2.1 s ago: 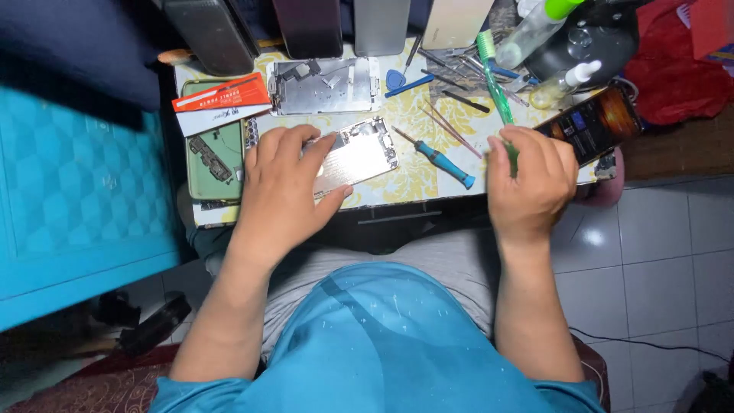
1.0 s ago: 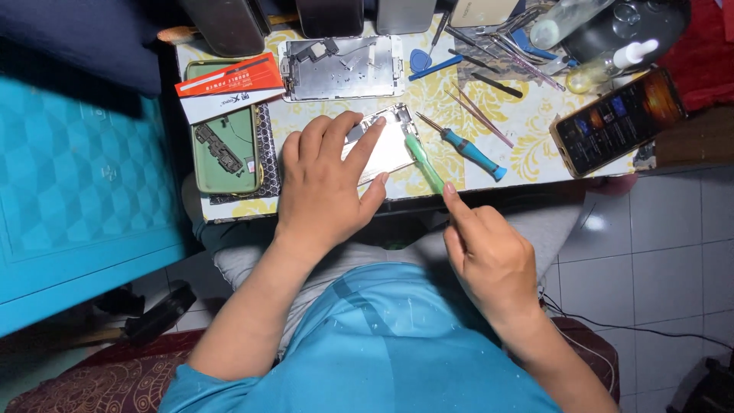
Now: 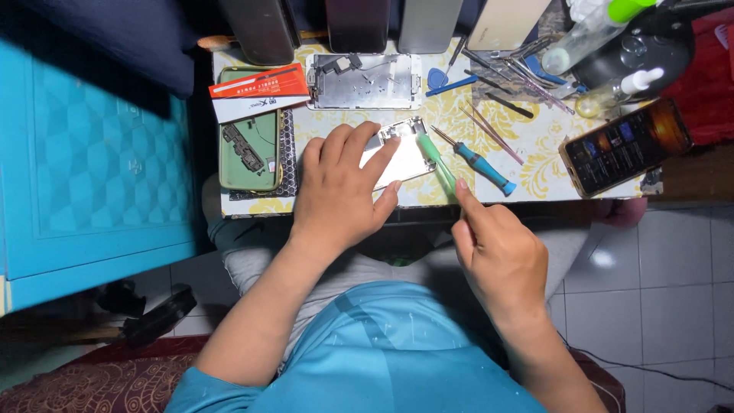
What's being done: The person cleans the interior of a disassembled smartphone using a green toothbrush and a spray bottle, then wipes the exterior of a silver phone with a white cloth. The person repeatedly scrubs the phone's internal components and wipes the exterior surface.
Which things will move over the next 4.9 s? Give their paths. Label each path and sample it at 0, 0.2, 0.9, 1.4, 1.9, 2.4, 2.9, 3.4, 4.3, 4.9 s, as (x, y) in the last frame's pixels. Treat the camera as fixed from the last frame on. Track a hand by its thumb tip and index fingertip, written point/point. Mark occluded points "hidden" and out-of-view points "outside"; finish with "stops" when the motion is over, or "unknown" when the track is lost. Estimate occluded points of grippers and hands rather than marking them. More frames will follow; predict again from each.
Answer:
green toothbrush: (452, 184) (432, 176) (461, 201) (561, 157) (545, 153) stops
clear spray bottle with green cap: (585, 38) (585, 38) (585, 38) (585, 38) (585, 38) (585, 38) (585, 38) (583, 30) (370, 184) (471, 158)
teal screwdriver: (482, 165) (482, 165) (482, 165) (482, 165) (515, 143) (543, 132) stops
left hand: (396, 181)/(394, 142) (395, 183)/(396, 144) (398, 183)/(395, 146) (379, 181)/(396, 142) (391, 186)/(384, 142) (391, 190)/(380, 147) (389, 190)/(378, 147) (392, 191)/(378, 150) (404, 197)/(372, 169) (480, 186)/(479, 101)
right hand: (467, 216)/(459, 188) (443, 203)/(438, 175) (470, 221)/(461, 196) (540, 167)/(540, 149) (516, 158)/(527, 158) (632, 117)/(654, 120) (650, 84)/(720, 46) (618, 7)/outside (536, 158)/(543, 148) (500, 180)/(506, 134)

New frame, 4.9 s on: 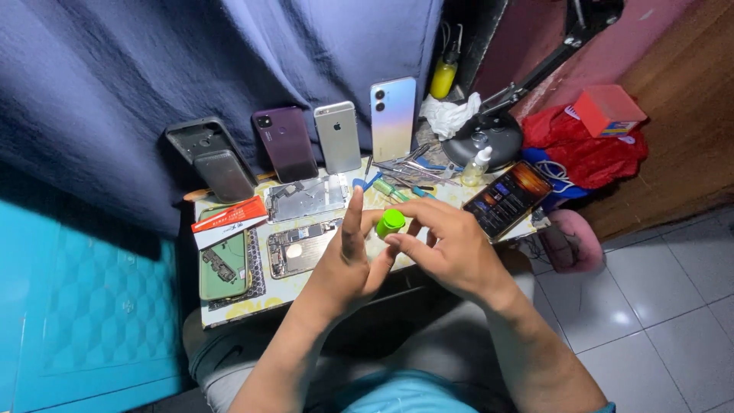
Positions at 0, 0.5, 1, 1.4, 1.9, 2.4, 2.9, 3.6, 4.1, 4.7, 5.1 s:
clear spray bottle with green cap: (382, 231) (448, 134) stops
tiny translucent bottle with black tip: hidden hidden hidden hidden hidden (383, 238) (344, 279) (343, 275) hidden hidden hidden
left hand: (390, 248)/(359, 192) (314, 243)/(307, 233) (316, 254)/(305, 247) (315, 255)/(303, 248) (313, 255)/(301, 248) (360, 273)/(344, 249) (349, 279)/(345, 269) (352, 274)/(346, 277) (312, 261)/(297, 256) stops
right hand: (391, 237)/(387, 208) (452, 125)/(460, 110) (450, 127)/(461, 102) (457, 163)/(467, 159) (448, 169)/(452, 175) (392, 229)/(397, 231) (353, 273)/(353, 270) (350, 275)/(346, 272) (343, 224)/(348, 227) (342, 223)/(348, 228) (354, 225)/(359, 224)

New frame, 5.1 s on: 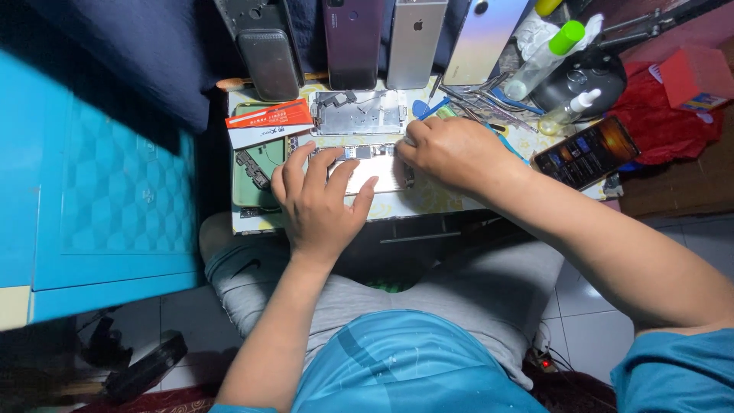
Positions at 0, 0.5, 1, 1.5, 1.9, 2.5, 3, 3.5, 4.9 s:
tiny translucent bottle with black tip: hidden hidden hidden hidden hidden hidden (399, 179) (416, 208) (447, 177)
left hand: (375, 176)/(354, 166) (375, 180)/(355, 167) (376, 180)/(356, 167) (376, 180)/(355, 168) (378, 179)/(356, 167) (377, 180)/(355, 167) (408, 186)/(407, 162) (426, 209)/(429, 197) (432, 168)/(439, 147)
right hand: (416, 149)/(421, 149) (428, 176)/(425, 175) (405, 147)/(407, 146) (417, 147)/(417, 147) (431, 174)/(429, 174) (439, 172)/(431, 174) (404, 174)/(407, 163) (415, 211)/(416, 197) (452, 184)/(450, 166)

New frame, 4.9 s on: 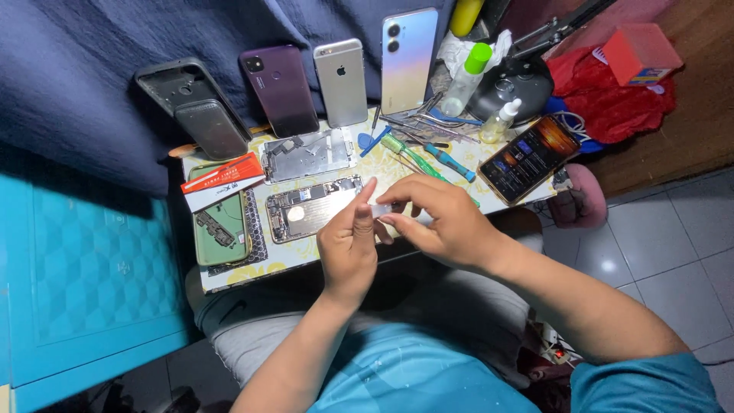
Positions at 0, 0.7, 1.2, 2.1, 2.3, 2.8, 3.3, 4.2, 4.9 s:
tiny translucent bottle with black tip: (381, 211) (311, 233) (396, 215) (386, 235) (377, 229) (341, 233) (353, 228) (356, 234) (351, 239)
left hand: (363, 206)/(372, 182) (333, 210)/(329, 221) (398, 221)/(406, 205) (384, 246)/(388, 223) (369, 236)/(380, 214) (335, 241)/(344, 222) (347, 236)/(351, 219) (349, 239)/(356, 221) (331, 241)/(356, 220)
right hand: (385, 217)/(381, 201) (481, 136)/(468, 142) (414, 210)/(403, 204) (408, 233)/(397, 209) (434, 212)/(408, 189) (406, 211)/(393, 206) (376, 223)/(370, 207) (373, 227)/(368, 218) (363, 226)/(356, 229)

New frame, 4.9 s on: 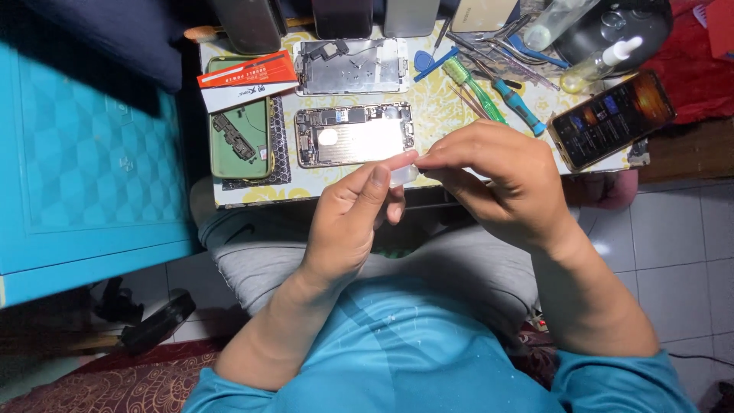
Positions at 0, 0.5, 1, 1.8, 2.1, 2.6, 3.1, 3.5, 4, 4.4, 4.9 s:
green toothbrush: (489, 106) (489, 106) (489, 106) (489, 106) (489, 106) (489, 106) (489, 106) (474, 89) (464, 73) (429, 163) (396, 156)
tiny translucent bottle with black tip: (404, 176) (406, 183) (424, 190) (536, 113) (551, 90) (543, 89) stops
left hand: (380, 174)/(410, 154) (386, 183)/(413, 159) (406, 199)/(422, 166) (430, 178)/(438, 133) (417, 167)/(428, 133) (373, 157)/(387, 131) (324, 166)/(329, 161) (321, 171)/(336, 179) (350, 185)/(375, 195) (438, 176)/(444, 187) (394, 160)/(393, 145)
right hand: (428, 162)/(419, 165) (423, 183)/(422, 175) (439, 163)/(434, 182) (535, 119)/(552, 79) (547, 95)/(549, 66) (542, 87)/(561, 56) (422, 120)/(413, 122) (458, 98)/(468, 100) (472, 77)/(470, 72) (459, 121)/(445, 132) (403, 128)/(405, 106)

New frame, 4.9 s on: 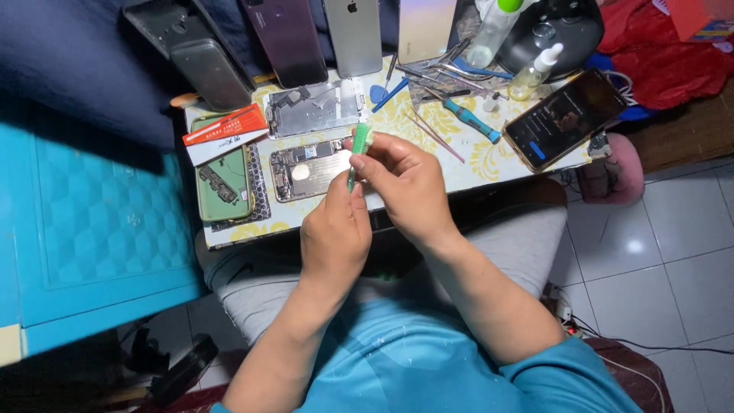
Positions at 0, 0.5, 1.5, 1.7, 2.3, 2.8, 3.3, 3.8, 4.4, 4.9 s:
green toothbrush: (351, 184) (371, 182) (408, 145) (405, 148) (414, 177) (360, 199) (340, 219) (335, 223) (324, 225) (325, 223)
left hand: (352, 187)/(352, 174) (376, 187)/(398, 185) (417, 147)/(410, 124) (414, 148)/(408, 125) (423, 158)/(420, 134) (361, 185)/(354, 164) (339, 207)/(339, 188) (333, 206)/(334, 196) (321, 204)/(330, 195) (325, 204)/(333, 194)
right hand: (350, 159)/(350, 139) (388, 140)/(389, 138) outside outside (421, 115)/(418, 91) (392, 157)/(405, 148) (362, 178)/(359, 145) (362, 184)/(368, 147) (359, 184)/(358, 152) (360, 183)/(363, 157)

